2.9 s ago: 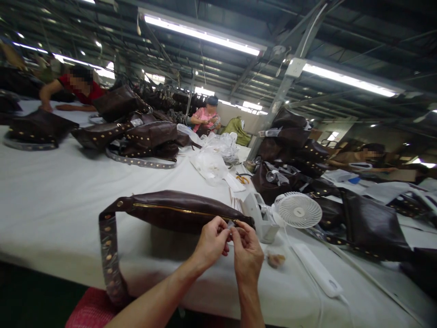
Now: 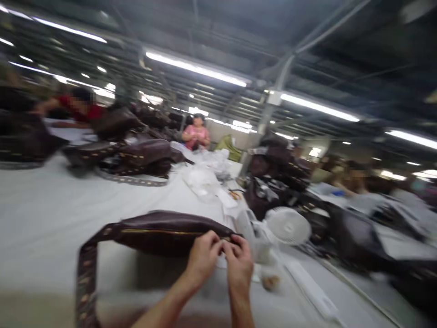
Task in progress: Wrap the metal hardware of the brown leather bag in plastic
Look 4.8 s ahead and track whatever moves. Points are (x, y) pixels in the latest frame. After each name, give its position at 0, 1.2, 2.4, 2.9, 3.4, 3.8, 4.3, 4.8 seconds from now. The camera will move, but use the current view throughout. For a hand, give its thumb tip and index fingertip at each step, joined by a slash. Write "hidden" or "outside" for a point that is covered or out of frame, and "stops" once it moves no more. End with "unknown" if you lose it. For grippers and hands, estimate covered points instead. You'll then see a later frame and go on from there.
brown leather bag with studded strap: (167, 234) (166, 227) (171, 227) (172, 228) (175, 227) (173, 230) stops
narrow clear plastic sleeve: (223, 244) (222, 238) (223, 239) (222, 238) (224, 234) (223, 239) stops
left hand: (227, 243)/(225, 251) (223, 240)/(220, 246) (221, 239)/(220, 247) (221, 237)/(220, 245) (221, 236)/(221, 242) (221, 238)/(221, 246) (221, 241)/(222, 248) (221, 239)/(223, 242)
right hand: (220, 233)/(223, 232) (202, 269)/(195, 254) unknown

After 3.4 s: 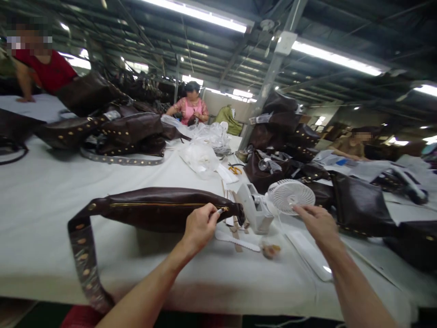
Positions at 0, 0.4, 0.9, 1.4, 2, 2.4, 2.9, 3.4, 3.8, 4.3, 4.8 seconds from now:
narrow clear plastic sleeve: (220, 212) (218, 218) (219, 219) (219, 221) (220, 218) (218, 218) (214, 214) (213, 211) (211, 213) (203, 229) (205, 234)
left hand: (216, 214)/(216, 221) (217, 217)/(217, 224) (216, 220)/(218, 226) (216, 218)/(219, 221) (219, 213)/(216, 214) (219, 212)/(215, 213) (214, 214)/(211, 208) (216, 214)/(211, 209) (216, 216)/(212, 209) (201, 242)/(203, 233) (205, 239)/(206, 235)

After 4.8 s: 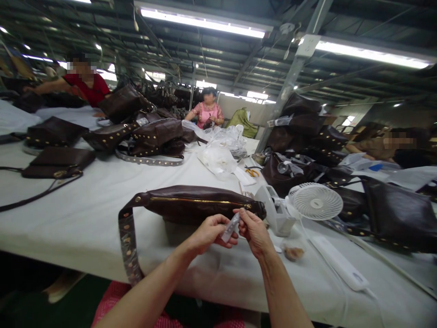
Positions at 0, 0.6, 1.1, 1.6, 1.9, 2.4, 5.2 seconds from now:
brown leather bag with studded strap: (195, 204) (197, 203) (198, 205) (197, 205) (197, 203) hidden (178, 195)
left hand: (232, 231)/(232, 228) (236, 229)/(234, 228) (238, 238)/(238, 233) (237, 236)/(236, 232) (235, 234)/(230, 231) (215, 243)/(217, 244) unknown
right hand: (240, 209)/(234, 211) (241, 208)/(235, 212) (239, 214)/(232, 213) (231, 218)/(230, 221) (227, 215)/(229, 219) unknown

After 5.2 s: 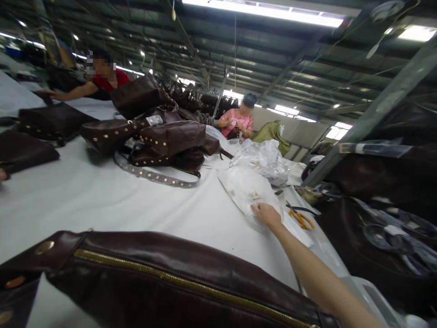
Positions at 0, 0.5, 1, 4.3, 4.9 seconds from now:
small translucent plastic pouch: (254, 210) (279, 210) hidden (425, 265) hidden
right hand: (255, 207)/(256, 213) (284, 208)/(285, 215) unknown

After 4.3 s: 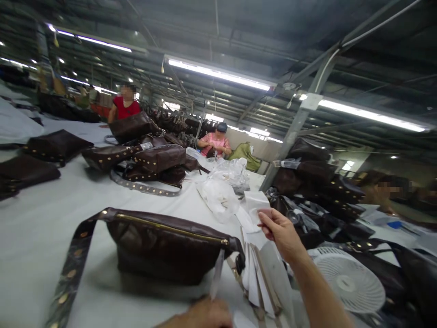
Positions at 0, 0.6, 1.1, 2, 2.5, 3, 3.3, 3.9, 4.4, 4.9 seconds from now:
small translucent plastic pouch: (256, 206) outside outside outside outside outside outside outside outside outside
left hand: outside outside outside outside outside outside outside outside outside (179, 327)/(183, 323)
right hand: (257, 214)/(255, 216) outside outside outside outside outside outside (211, 285)/(212, 291) (209, 302)/(208, 317) (249, 314)/(250, 307)

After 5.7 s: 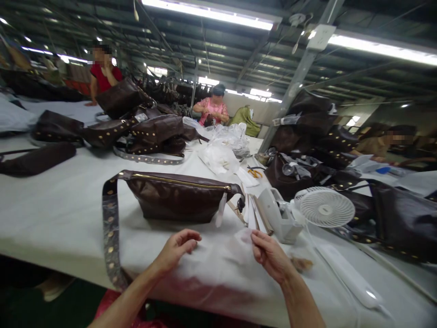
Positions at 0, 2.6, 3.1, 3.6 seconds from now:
small translucent plastic pouch: (242, 246) (242, 173) (241, 173) (245, 171)
right hand: (249, 233)/(250, 235) (247, 179)/(247, 181) (241, 179)/(244, 180) (282, 200)/(290, 213)

